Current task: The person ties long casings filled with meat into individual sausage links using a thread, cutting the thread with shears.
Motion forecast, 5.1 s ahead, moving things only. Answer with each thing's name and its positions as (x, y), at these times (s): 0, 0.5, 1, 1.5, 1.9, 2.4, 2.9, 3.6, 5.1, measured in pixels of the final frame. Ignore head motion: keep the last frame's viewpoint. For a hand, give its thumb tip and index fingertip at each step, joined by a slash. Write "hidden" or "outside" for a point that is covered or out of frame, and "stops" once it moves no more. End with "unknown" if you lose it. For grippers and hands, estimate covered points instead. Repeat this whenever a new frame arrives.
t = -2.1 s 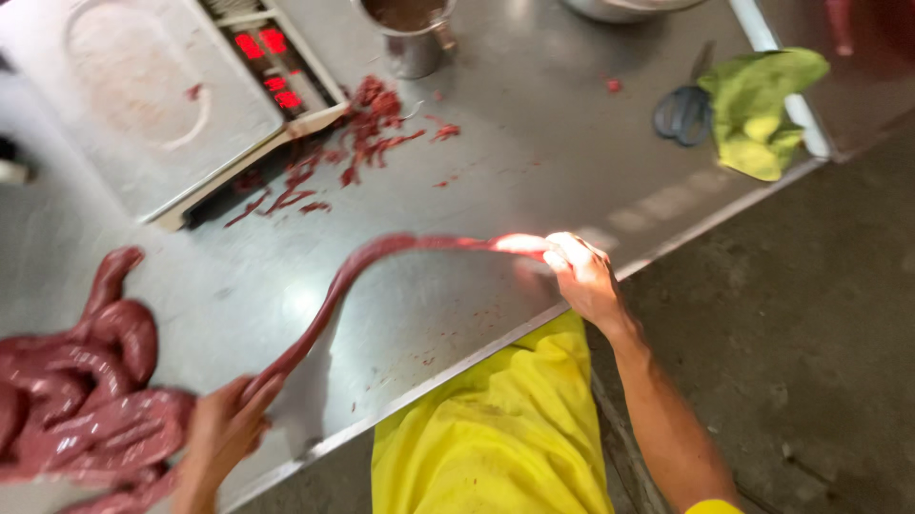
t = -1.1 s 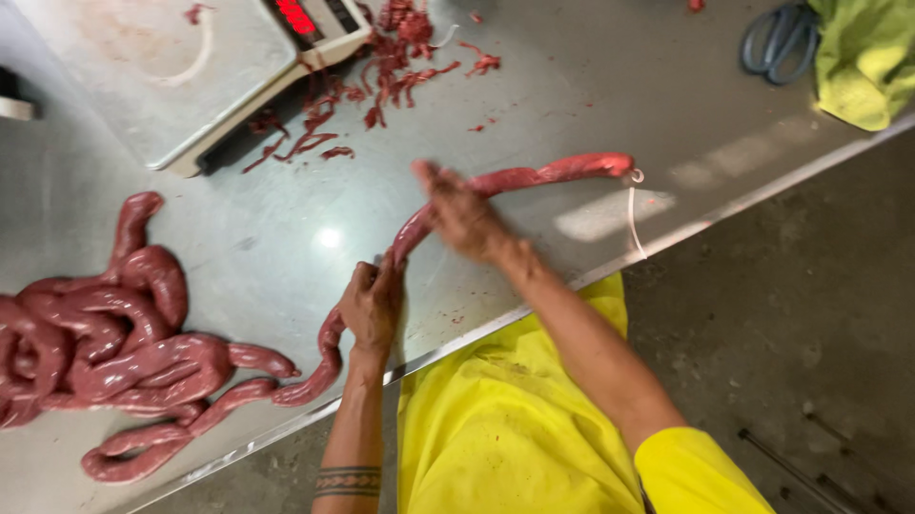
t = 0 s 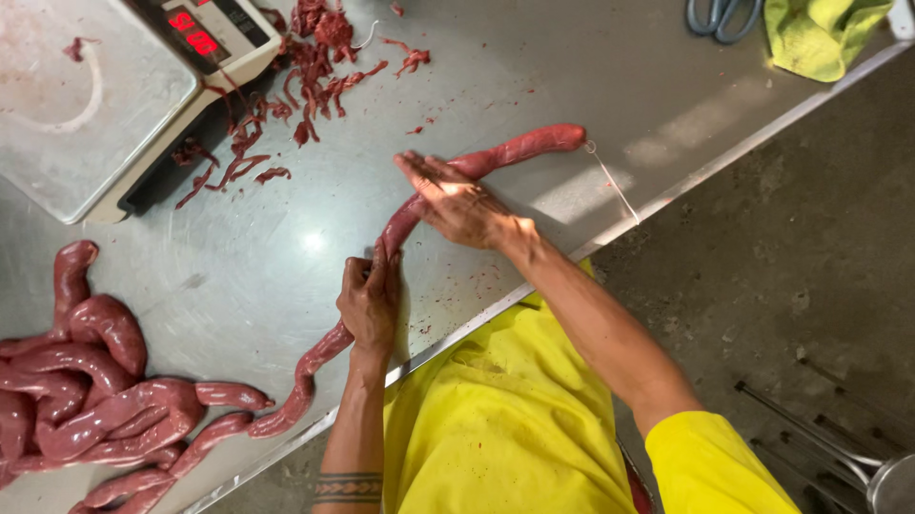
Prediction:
long meat-filled sausage casing: (397, 231) (401, 234) (404, 229) (399, 236) (399, 236) (554, 138) (408, 240) (382, 277) (500, 138)
thin white thread: (615, 186) (615, 186) (650, 199) (712, 162) (599, 223) (722, 207) (571, 228) (657, 139) (608, 263)
left hand: (395, 256)/(382, 241) (534, 187)/(522, 129) (567, 136)/(576, 118) (555, 149)/(568, 83) (550, 126)/(552, 106) (540, 173)/(581, 138) (524, 139)/(522, 117) (509, 162)/(523, 104) (498, 168)/(512, 154)
right hand: (416, 203)/(405, 153) (641, 149)/(673, 99) (703, 264)/(703, 247) (746, 146)/(773, 115) (636, 304)/(627, 281) (846, 277)/(870, 255) (604, 304)/(606, 266) (663, 98)/(694, 36) (743, 414)/(732, 384)

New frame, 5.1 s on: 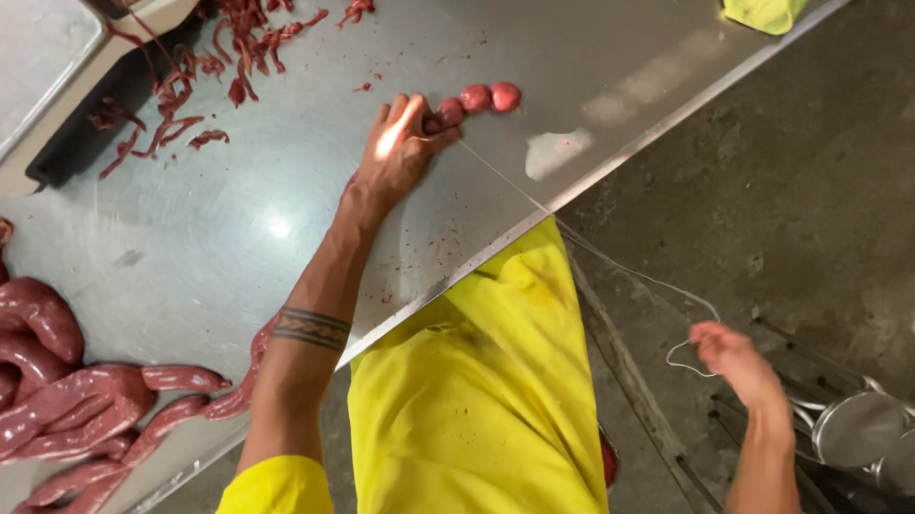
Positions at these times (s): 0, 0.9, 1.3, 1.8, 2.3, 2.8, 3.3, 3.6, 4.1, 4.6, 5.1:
long meat-filled sausage casing: (446, 113) (322, 276) (390, 161) (313, 236) (364, 177) (354, 173) (374, 137) (345, 175) (329, 196) (329, 192) (322, 194)
thin white thread: (572, 236) (554, 253) (569, 247) (513, 156) stops
green cloth rag: (765, 13) (765, 13) (765, 13) (765, 13) (765, 13) (765, 13) outside outside stops
left hand: (446, 145)/(459, 129) (410, 150)/(403, 114) (393, 221)/(387, 173) (276, 291)/(265, 295) (352, 218)/(314, 179) (341, 210)/(315, 179) (335, 217)/(315, 194) (331, 223)/(321, 209) (318, 252)/(294, 236) (315, 244)/(302, 234) (314, 245)/(307, 239)
right hand: (704, 374)/(693, 346) (651, 366)/(632, 354) (726, 322)/(719, 303) (481, 114)/(475, 74) outside outside outside (420, 102)/(420, 60) (341, 159)/(322, 99) (359, 130)/(338, 64) (337, 148)/(314, 87)

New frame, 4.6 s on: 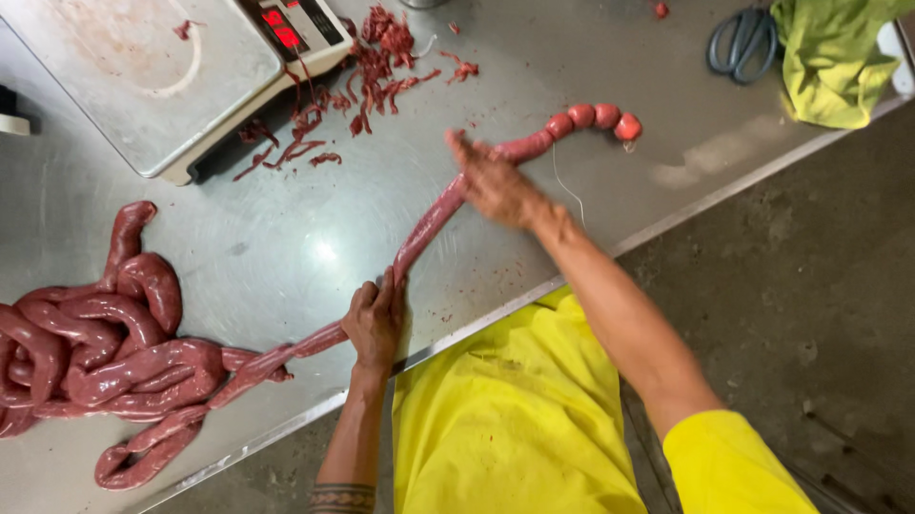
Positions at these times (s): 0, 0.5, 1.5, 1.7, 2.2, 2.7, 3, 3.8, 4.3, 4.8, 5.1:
long meat-filled sausage casing: (422, 236) (414, 236) (430, 209) (424, 241) (429, 232) (431, 248) (429, 245) (429, 242) (424, 256) (413, 247) (419, 248)
thin white thread: (569, 190) (569, 190) (750, 249) (662, 194) (616, 280) (642, 190) (547, 218) (592, 187) (636, 308) (601, 224) (638, 218)
left hand: (399, 278)/(390, 267) (396, 279)/(392, 273) (545, 171)/(580, 139) (539, 171)/(543, 114) (534, 165)/(554, 146) (522, 191)/(514, 133) (511, 175)/(505, 158) (510, 199)/(502, 198) (497, 201)/(494, 199) (480, 192)/(478, 185) (488, 199)/(520, 180)
right hand: (457, 188)/(455, 134) (434, 200)/(429, 148) (889, 369)/outside (746, 149)/(760, 123) (709, 421)/(698, 408) (723, 155)/(742, 119) (565, 286)/(584, 221) (643, 142)/(647, 108) (836, 453)/(820, 433) (584, 150)/(590, 110) (640, 271)/(685, 229)

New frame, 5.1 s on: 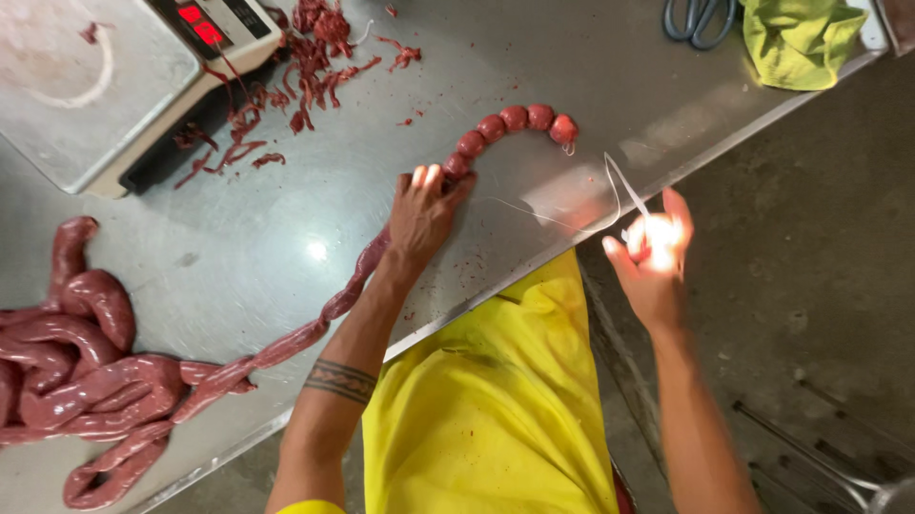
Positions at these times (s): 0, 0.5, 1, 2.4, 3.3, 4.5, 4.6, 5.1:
long meat-filled sausage casing: (373, 254) (359, 264) (368, 253) (361, 265) (361, 270) (336, 167) (333, 173) (342, 220)
thin white thread: (608, 200) (642, 191) (535, 264) (592, 294) (469, 235) stops
left hand: (443, 195)/(474, 172) (446, 190)/(428, 138) (437, 167)/(425, 135) (449, 187)/(423, 146) (191, 383)/(205, 386) (251, 279)/(251, 281) (273, 280)/(256, 277) (324, 333)/(302, 322)
right hand: (611, 257)/(655, 211) (771, 158)/(774, 137) (642, 343)/(631, 319) (772, 400)/(760, 382) (549, 123)/(551, 111) (429, 137)/(400, 102) (468, 126)/(459, 84) (408, 204)/(390, 174)

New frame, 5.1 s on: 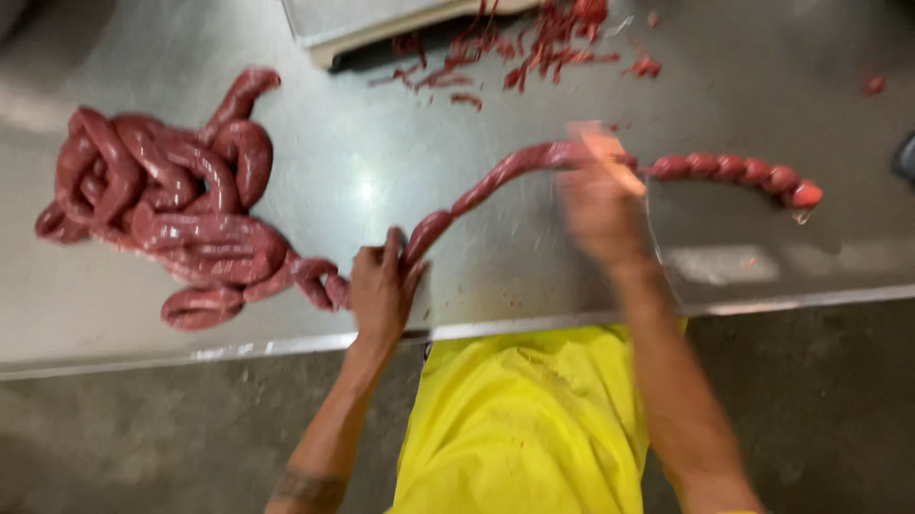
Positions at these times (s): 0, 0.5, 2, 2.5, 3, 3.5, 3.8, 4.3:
long meat-filled sausage casing: (500, 173) (470, 184) (517, 155) (545, 159) (496, 180) (595, 158) (591, 142) (591, 164)
thin white thread: (650, 236) (650, 236) (650, 236) (650, 236) (668, 328) (717, 228) (585, 224) (726, 323)
left hand: (414, 264)/(398, 243) (405, 256)/(399, 244) (490, 180)/(480, 152) (506, 204)/(498, 164) (598, 176)/(627, 170) (594, 176)/(613, 122) (587, 154)/(589, 136) (562, 194)/(606, 176)
right hand: (570, 192)/(575, 157) (487, 164)/(488, 113) (556, 166)/(571, 113) (693, 232)/(720, 224) (731, 477)/(718, 468) (742, 217)/(775, 192) (597, 340)/(608, 303) (845, 475)/(889, 473)

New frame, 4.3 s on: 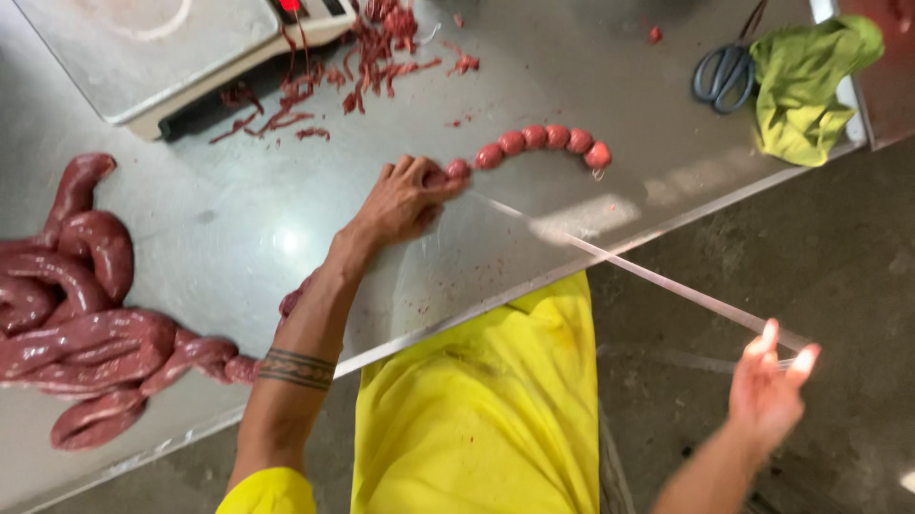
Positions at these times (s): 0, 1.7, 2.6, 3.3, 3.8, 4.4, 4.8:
long meat-filled sausage casing: (446, 174) (394, 180) (389, 204) (400, 205) (377, 196) (387, 216) (375, 221)
thin white thread: (629, 266) (590, 323) (441, 260) (597, 231) (479, 291) (595, 232) (610, 293)
left hand: (435, 208)/(461, 180) (393, 192)/(389, 170) (381, 215)/(361, 179) (395, 226)/(380, 173) (373, 211)/(362, 196) (371, 253)/(363, 206) (368, 241)/(343, 209)
right hand: (778, 360)/(813, 342) (703, 430)/(687, 425) (468, 317)/(461, 254) (744, 226)/(749, 210) (541, 351)/(532, 317) (744, 255)/(764, 229) (394, 289)/(360, 237)

